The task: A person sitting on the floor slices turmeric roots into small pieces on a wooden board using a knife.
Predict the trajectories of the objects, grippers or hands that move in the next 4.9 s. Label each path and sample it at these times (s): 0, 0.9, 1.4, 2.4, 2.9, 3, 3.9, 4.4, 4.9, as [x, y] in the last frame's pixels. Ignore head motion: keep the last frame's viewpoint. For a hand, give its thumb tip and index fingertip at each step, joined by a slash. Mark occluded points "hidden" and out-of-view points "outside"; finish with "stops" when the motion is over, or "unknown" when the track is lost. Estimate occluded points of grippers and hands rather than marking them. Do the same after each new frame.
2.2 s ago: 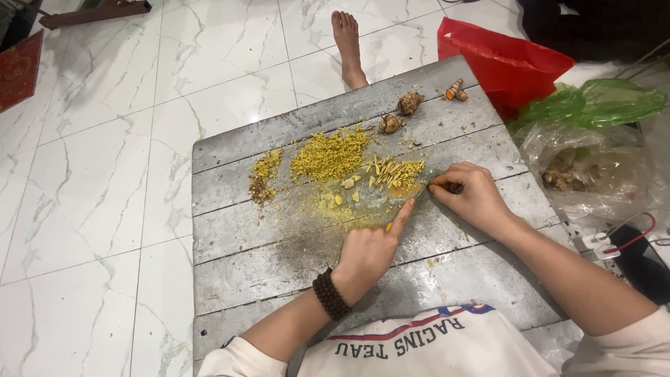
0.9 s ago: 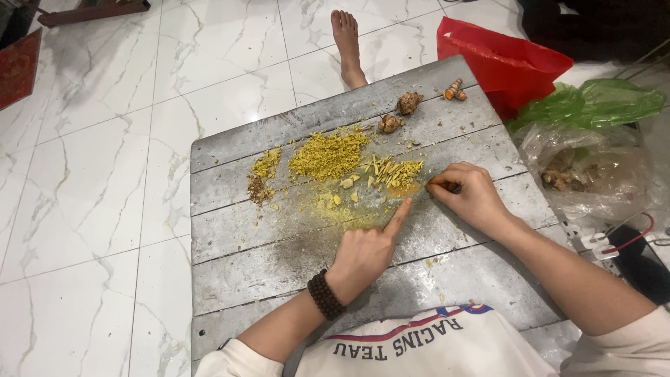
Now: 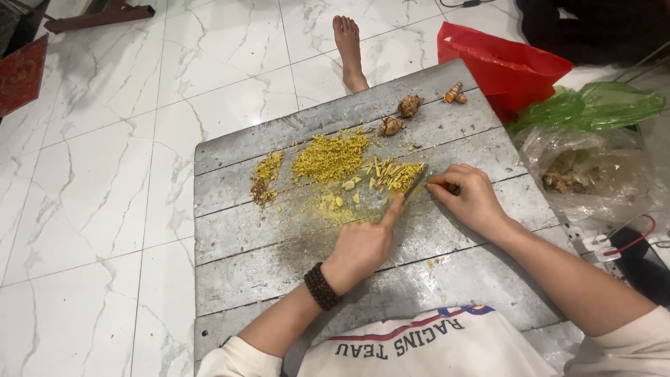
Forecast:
small knife with yellow handle: [410, 191] [414, 194] [416, 191] [417, 193] [412, 191] [408, 189] [398, 195] [403, 200] [402, 194]
short bunch of turmeric strips: [425, 185] [427, 184] [431, 185] [436, 177] hidden hidden hidden hidden hidden
bunch of thin turmeric strips: hidden hidden hidden hidden hidden hidden [379, 172] [378, 175] [415, 175]
right hand: [433, 189]/[430, 184] [433, 189]/[431, 185] [438, 188]/[435, 183] [445, 182]/[439, 179] [437, 194]/[430, 188] [437, 196]/[428, 189] [392, 178]/[384, 171] [389, 178]/[375, 170] [422, 179]/[417, 172]

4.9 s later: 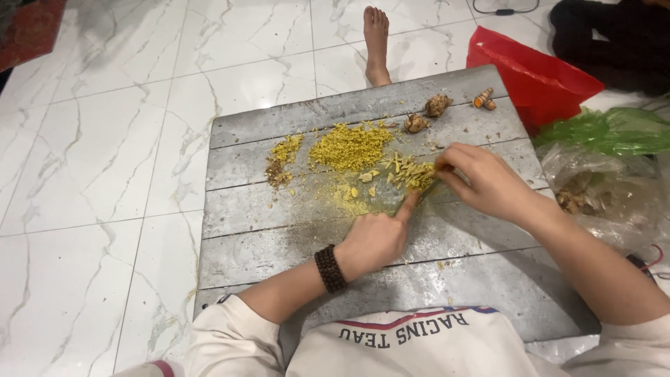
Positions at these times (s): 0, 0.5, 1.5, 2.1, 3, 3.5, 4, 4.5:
small knife with yellow handle: [421, 190] [423, 186] [428, 187] [430, 187] [426, 191] [433, 192] stops
bunch of thin turmeric strips: [435, 172] [455, 177] [452, 178] [441, 191] [439, 195] stops
left hand: [401, 220]/[412, 194] [399, 221]/[410, 190] [400, 220]/[415, 190] [399, 226]/[418, 195] [387, 228]/[417, 197] [396, 224]/[427, 196] stops
right hand: [443, 177]/[438, 169] [464, 180]/[461, 176] [461, 183]/[459, 177] [447, 191]/[448, 185] [446, 203]/[447, 191] stops

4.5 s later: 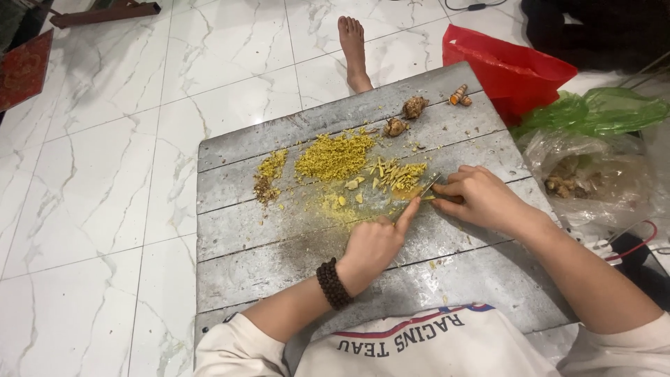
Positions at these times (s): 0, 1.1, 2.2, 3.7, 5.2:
bunch of thin turmeric strips: [429, 197] [428, 197] [430, 196] [438, 185] [423, 192]
right hand: [436, 204]/[437, 193] [433, 208]/[432, 189] [433, 204]/[433, 190] [444, 195]/[443, 184] [432, 202]/[416, 184]

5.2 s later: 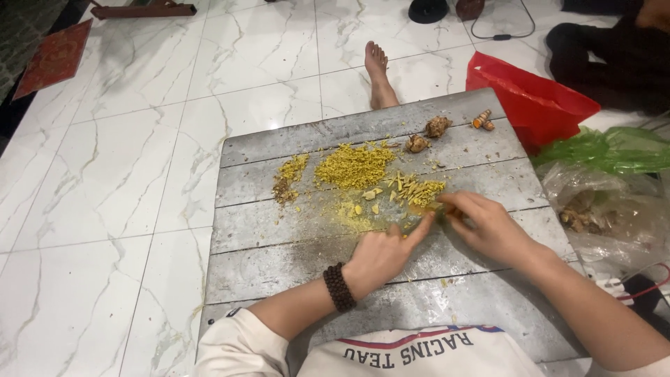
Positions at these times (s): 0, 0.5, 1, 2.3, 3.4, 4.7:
right hand: [450, 219]/[436, 200] [447, 215]/[445, 176] [455, 220]/[452, 212] [460, 219]/[452, 211] [453, 220]/[449, 215] [449, 220]/[445, 216]

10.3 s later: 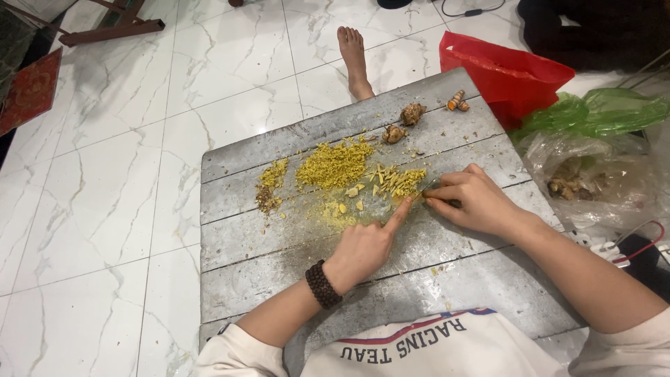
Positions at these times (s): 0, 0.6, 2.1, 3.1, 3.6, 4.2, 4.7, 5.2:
bunch of thin turmeric strips: [424, 197] [425, 196] [445, 187] [440, 179] [438, 181] [431, 196] [434, 190] [435, 190]
right hand: [431, 203]/[429, 197] [431, 204]/[428, 196] [449, 192]/[457, 187] [451, 187]/[440, 174] [445, 191]/[437, 179] [441, 207]/[430, 195] [443, 196]/[438, 191] [444, 194]/[439, 190]

